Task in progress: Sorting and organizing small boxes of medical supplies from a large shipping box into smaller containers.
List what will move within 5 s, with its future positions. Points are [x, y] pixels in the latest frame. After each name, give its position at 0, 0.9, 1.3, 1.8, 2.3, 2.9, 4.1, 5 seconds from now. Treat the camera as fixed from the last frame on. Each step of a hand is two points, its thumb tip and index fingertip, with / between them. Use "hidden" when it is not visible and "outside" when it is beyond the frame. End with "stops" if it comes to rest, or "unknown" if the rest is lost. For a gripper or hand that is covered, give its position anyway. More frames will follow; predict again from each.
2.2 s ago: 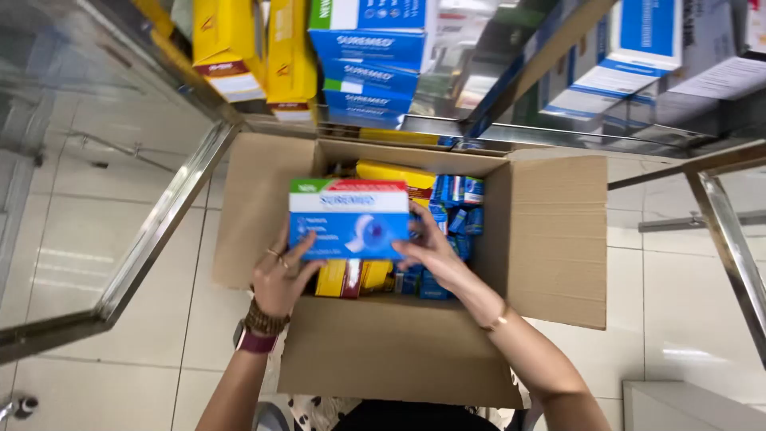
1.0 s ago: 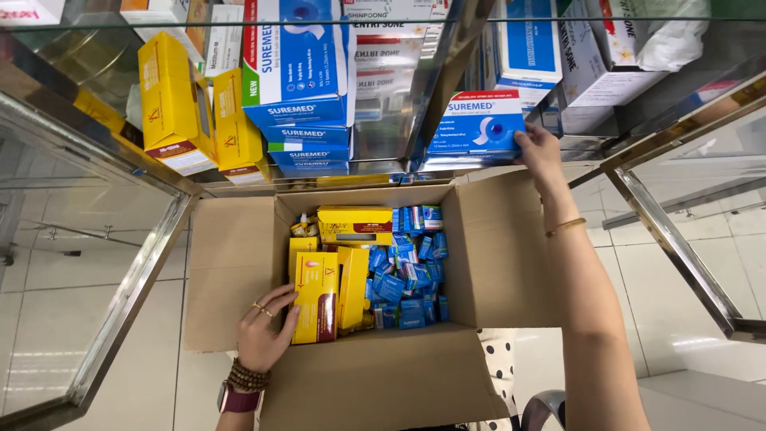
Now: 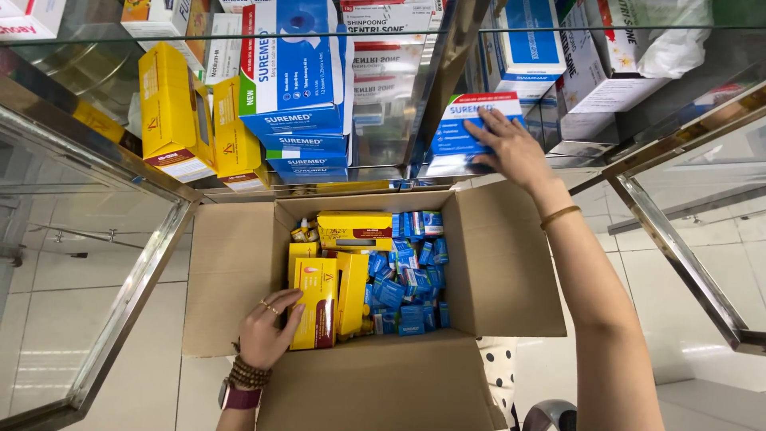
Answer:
large blue Suremed carton with flip lid: [296, 66] [277, 89] [286, 185] [296, 294] [307, 289] [316, 280] [287, 268] [280, 273]
small blue Suremed tape box: hidden hidden hidden hidden hidden hidden [407, 217] [368, 299]
left hand: [299, 306]/[298, 293] [293, 286]/[293, 276] [276, 288]/[238, 241] [250, 298]/[244, 270] [309, 318]/[255, 273] [320, 334]/[303, 284] [246, 294]/[236, 257] [247, 299]/[238, 277]
right hand: [471, 164]/[465, 124] [325, 136]/[308, 68] [305, 261]/[289, 247] [358, 313]/[329, 287] [348, 230]/[356, 195] [335, 289]/[347, 222] [389, 216]/[394, 206] [374, 313]/[364, 287]

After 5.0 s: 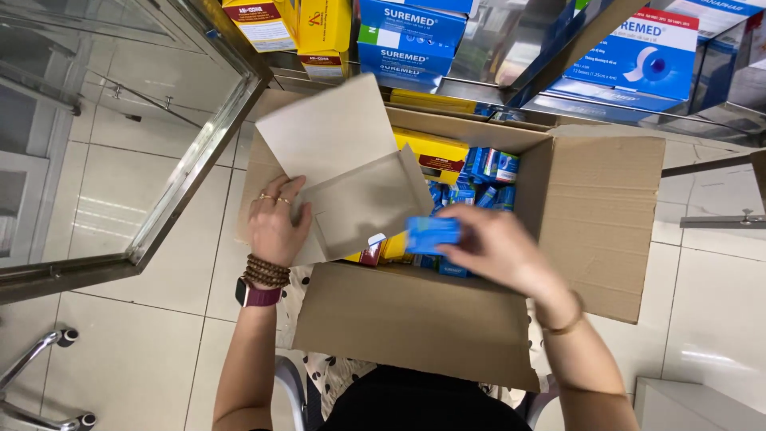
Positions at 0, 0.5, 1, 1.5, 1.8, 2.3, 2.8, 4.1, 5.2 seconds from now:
small blue Suremed tape box: [432, 235] [379, 184] [388, 173] stops
small blue Suremed tape box: hidden hidden hidden hidden [488, 182] [386, 221] [393, 209] [399, 199] [399, 199]
right hand: [442, 250]/[438, 221] [379, 204]/[366, 187] [384, 215]/[373, 197] [501, 183]/[495, 148] [484, 194]/[501, 162] [398, 232]/[398, 211] [402, 216]/[415, 215] [494, 199]/[497, 182] [358, 232]/[341, 190]

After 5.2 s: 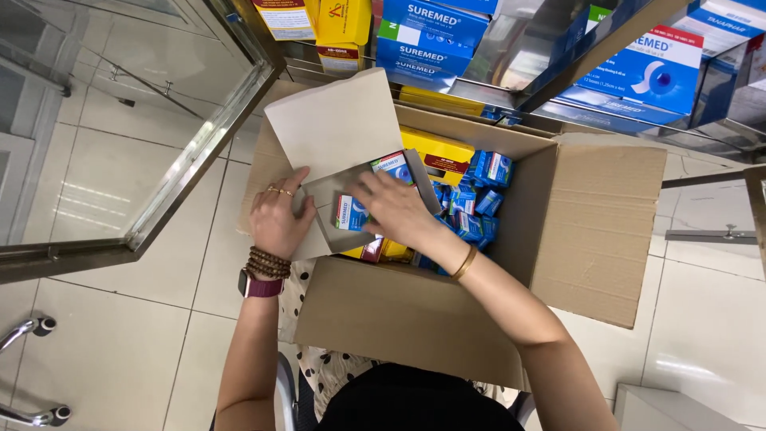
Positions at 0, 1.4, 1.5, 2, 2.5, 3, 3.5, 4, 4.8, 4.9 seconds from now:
small blue Suremed tape box: [352, 213] [357, 179] stops
small blue Suremed tape box: hidden hidden hidden hidden [441, 251] [370, 221] [372, 216] stops
right hand: [366, 231]/[351, 188] [365, 207]/[343, 193] [367, 206]/[336, 188] [456, 242]/[465, 219] [450, 254]/[439, 232] [373, 231]/[375, 228] [368, 217]/[364, 203] [359, 226]/[354, 208] [463, 242]/[454, 205] [461, 244]/[455, 207]

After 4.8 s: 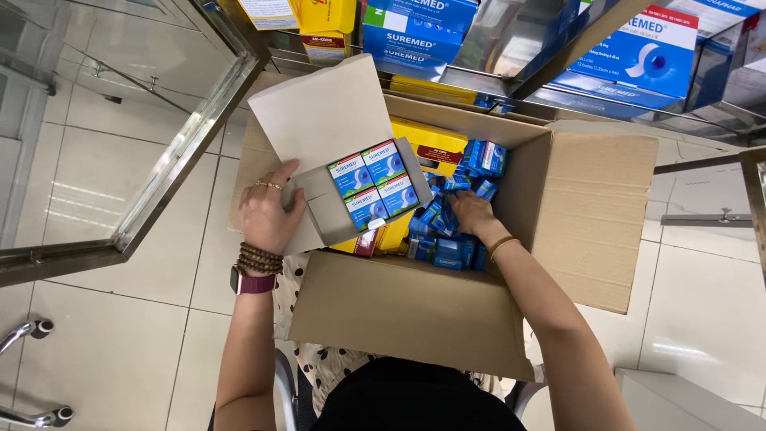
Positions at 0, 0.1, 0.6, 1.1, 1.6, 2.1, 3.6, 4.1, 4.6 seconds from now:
small blue Suremed tape box: hidden hidden [343, 196] [320, 194] [315, 192] stops
small blue Suremed tape box: hidden hidden hidden hidden hidden hidden hidden [433, 249] [353, 191]
right hand: [459, 234]/[450, 196] [457, 235]/[450, 198] [328, 220]/[338, 172] [340, 215]/[340, 169] [332, 211]/[328, 177] [336, 209]/[326, 195] [459, 190]/[458, 183] [445, 258]/[458, 242] [350, 197]/[362, 172]

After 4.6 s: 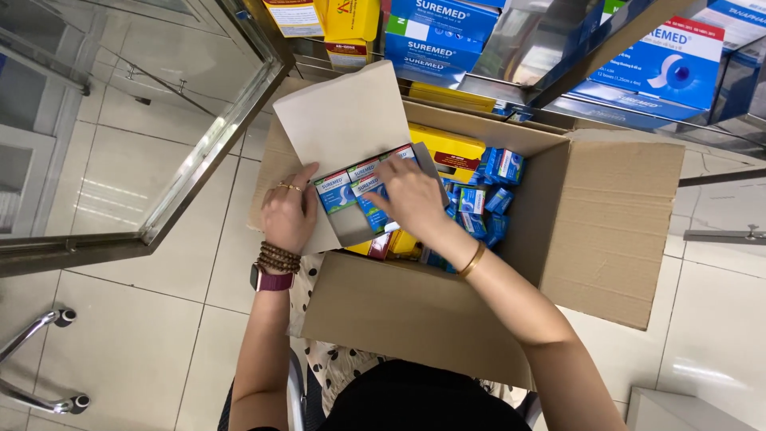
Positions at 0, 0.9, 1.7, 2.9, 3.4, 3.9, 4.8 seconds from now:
small blue Suremed tape box: [371, 194] [351, 223] stops
right hand: [368, 200]/[381, 175] [372, 237]/[344, 199] [353, 239]/[333, 217] [372, 233]/[344, 208] [375, 236]/[345, 203] [372, 236]/[338, 198] [360, 241]/[338, 200]

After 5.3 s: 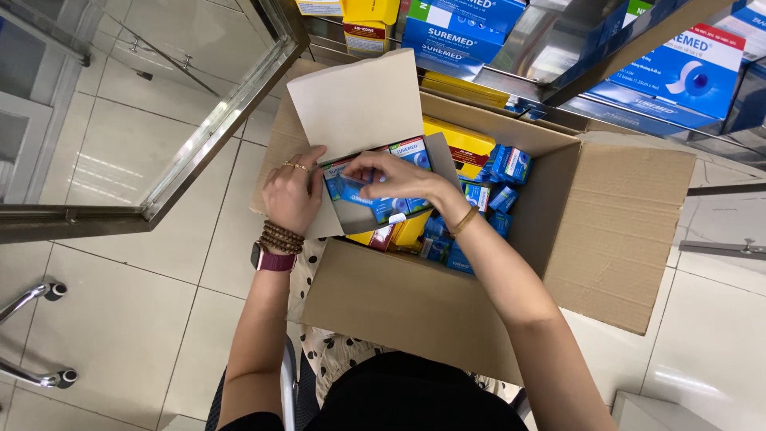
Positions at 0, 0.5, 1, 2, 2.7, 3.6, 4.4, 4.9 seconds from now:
small blue Suremed tape box: [354, 189] [352, 212] stops
small blue Suremed tape box: hidden hidden hidden hidden [471, 246] [404, 174] hidden hidden
right hand: [362, 200]/[346, 180] [357, 229]/[345, 198] [366, 228]/[359, 201] [481, 227]/[473, 201] [475, 235]/[459, 225] [400, 189]/[390, 178] [505, 188]/[515, 178] [497, 192]/[518, 158]

